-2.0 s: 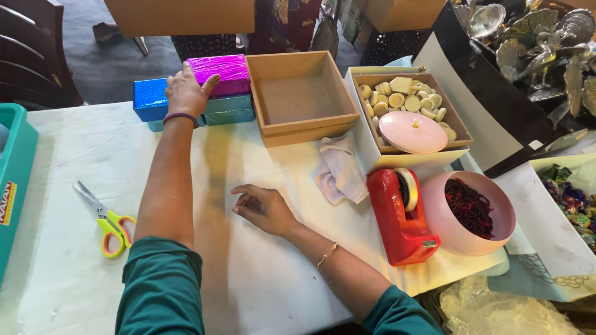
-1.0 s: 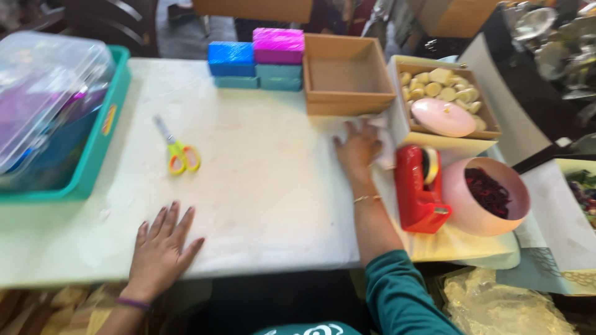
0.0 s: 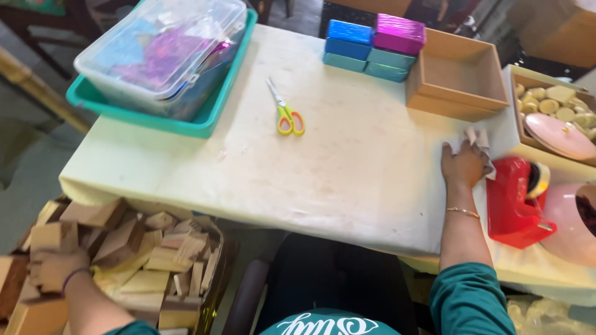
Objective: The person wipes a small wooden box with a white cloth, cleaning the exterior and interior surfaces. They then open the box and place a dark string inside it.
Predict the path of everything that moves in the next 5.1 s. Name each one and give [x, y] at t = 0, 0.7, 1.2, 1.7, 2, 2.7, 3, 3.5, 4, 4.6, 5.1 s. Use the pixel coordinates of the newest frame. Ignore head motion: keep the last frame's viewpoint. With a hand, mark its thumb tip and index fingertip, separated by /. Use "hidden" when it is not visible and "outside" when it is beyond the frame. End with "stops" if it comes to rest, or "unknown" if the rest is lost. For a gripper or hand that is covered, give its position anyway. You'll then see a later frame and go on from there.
pale pinkish-white cloth: [479, 149] [437, 154] [450, 154] [444, 155] [441, 154] [441, 155] [432, 150] [408, 130] [425, 124] [411, 142] [430, 133]
small brown wooden box block: [54, 239] [199, 203] [385, 161] [377, 170] [377, 170] [378, 167] [383, 141] [378, 146] [390, 150] [386, 159] [394, 154]
left hand: [82, 244]/[25, 261] [191, 223]/[184, 202] [391, 176]/[388, 147] unknown
right hand: [444, 145]/[468, 137] [428, 157]/[430, 153] [442, 150]/[446, 149] [436, 151]/[438, 150] [435, 152]/[438, 151] [430, 154]/[440, 139] [430, 151]/[433, 139] [402, 133]/[398, 115] [417, 132]/[416, 119] [413, 139]/[405, 138] [431, 133]/[426, 135]

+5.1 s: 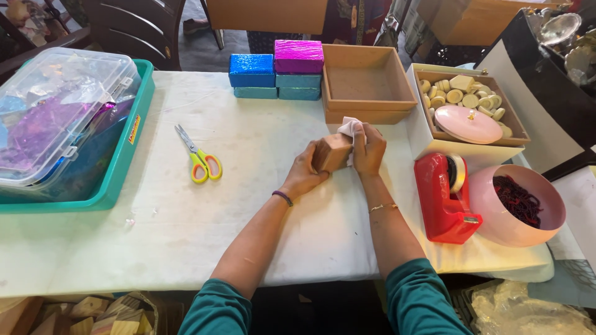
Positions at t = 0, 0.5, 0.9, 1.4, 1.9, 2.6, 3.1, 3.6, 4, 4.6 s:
pale pinkish-white cloth: [350, 128] [343, 133] [341, 134] [344, 131] [349, 127] [313, 146] [310, 146] [305, 145] [334, 135] [355, 132]
left hand: [330, 172]/[323, 143] [332, 173]/[326, 147] [329, 173]/[325, 153] [331, 174]/[328, 153] [330, 173]/[327, 151] [327, 174]/[321, 164] [325, 174]/[321, 164] [326, 169]/[322, 160] [330, 172]/[325, 158] [337, 176]/[330, 153]
right hand: [355, 128]/[351, 131] [340, 131]/[340, 131] [333, 133]/[333, 133] [341, 136]/[338, 132] [345, 131]/[341, 121] [320, 142]/[318, 138] [318, 145]/[319, 139] [315, 148]/[311, 142] [333, 139]/[330, 135] [370, 126]/[357, 130]

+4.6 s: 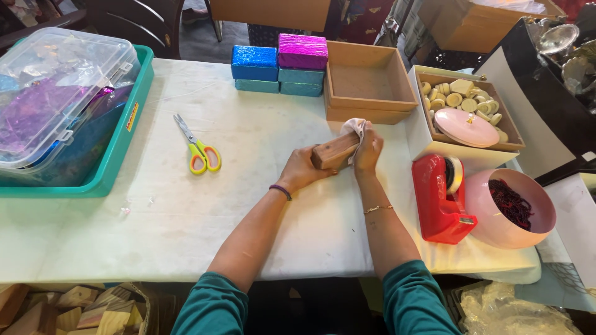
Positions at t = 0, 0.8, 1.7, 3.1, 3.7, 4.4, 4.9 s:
pale pinkish-white cloth: [354, 131] [326, 141] [317, 139] [343, 124] [327, 133] [332, 139] [333, 138]
small brown wooden box block: [336, 152] [329, 157] [326, 154] [328, 153] [323, 153] stops
left hand: [335, 173]/[328, 150] [333, 171]/[322, 164] [329, 166]/[322, 163] unknown
right hand: [369, 126]/[356, 129] [328, 141]/[327, 134] [329, 138]/[326, 127] [348, 123]/[338, 123] [338, 133]/[333, 132] [329, 140]/[329, 132] [328, 139]/[325, 136]

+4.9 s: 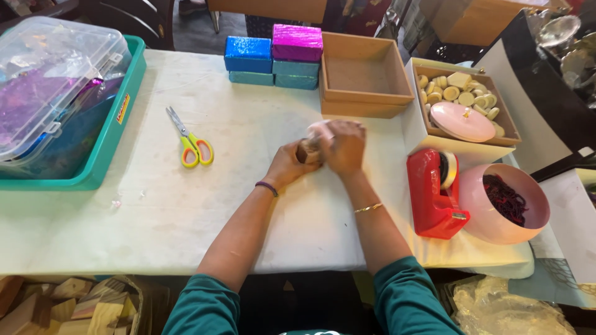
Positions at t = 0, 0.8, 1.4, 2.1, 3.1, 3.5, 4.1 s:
pale pinkish-white cloth: [321, 132] [294, 142] [297, 140] [340, 125] [336, 131] [305, 142] [334, 120]
small brown wooden box block: [313, 151] [321, 146] [323, 143] [323, 149] [319, 152] [312, 156] [323, 147]
left hand: [316, 168]/[309, 155] [312, 162]/[309, 152] [313, 160]/[309, 154] [323, 166]/[319, 147] [327, 165]/[320, 133] [321, 161]/[316, 149] [328, 163]/[319, 149]
right hand: [315, 134]/[314, 130] [306, 142]/[304, 132] [304, 145]/[306, 128] [334, 128]/[334, 119] [341, 129]/[340, 125] [307, 154]/[312, 143] [335, 129]/[331, 120]

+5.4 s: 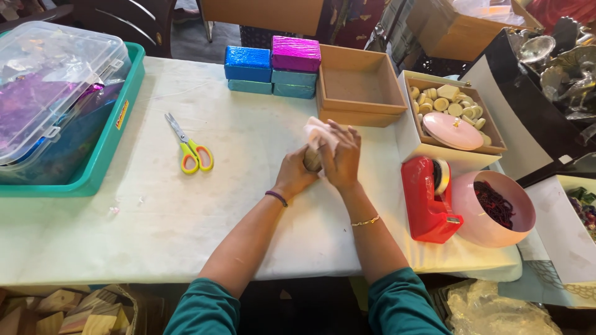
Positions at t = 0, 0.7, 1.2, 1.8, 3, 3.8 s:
pale pinkish-white cloth: [319, 134] [299, 136] [326, 122] [342, 119] [322, 129] [343, 116]
small brown wooden box block: [315, 156] [284, 143] [307, 151] [320, 161] [308, 158] [321, 156]
left hand: [324, 170]/[315, 155] [269, 131]/[292, 124] [295, 137]/[307, 127] [309, 142]/[325, 139] [299, 140]/[313, 130] [313, 146]/[317, 128]
right hand: [319, 143]/[317, 133] [305, 146]/[305, 129] [323, 130]/[316, 119] [338, 131]/[332, 124] [317, 140]/[325, 115] [342, 134]/[335, 123]

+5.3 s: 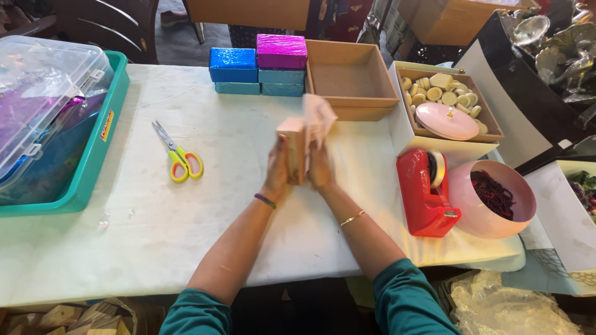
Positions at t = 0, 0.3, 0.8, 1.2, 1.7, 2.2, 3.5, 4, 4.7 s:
pale pinkish-white cloth: [318, 119] [286, 137] [309, 126] [299, 133] [281, 139] [325, 120] [294, 140] [325, 124] [335, 118]
small brown wooden box block: [293, 150] [274, 147] [288, 148] [301, 162] [266, 139] [310, 160] [271, 138] [312, 159] [314, 160]
left hand: [280, 137]/[295, 130] [259, 132]/[282, 121] [276, 137]/[290, 126] [297, 144]/[308, 140] [256, 133]/[274, 120] [305, 144]/[308, 134] [258, 133]/[273, 122] [309, 149]/[301, 128] [310, 144]/[313, 132]
right hand: [319, 135]/[313, 120] [288, 156]/[290, 128] [310, 143]/[305, 129] [307, 147]/[309, 118] [289, 153]/[293, 129] [332, 133]/[318, 128] [296, 152]/[297, 137] [330, 135]/[315, 127] [337, 129]/[329, 119]

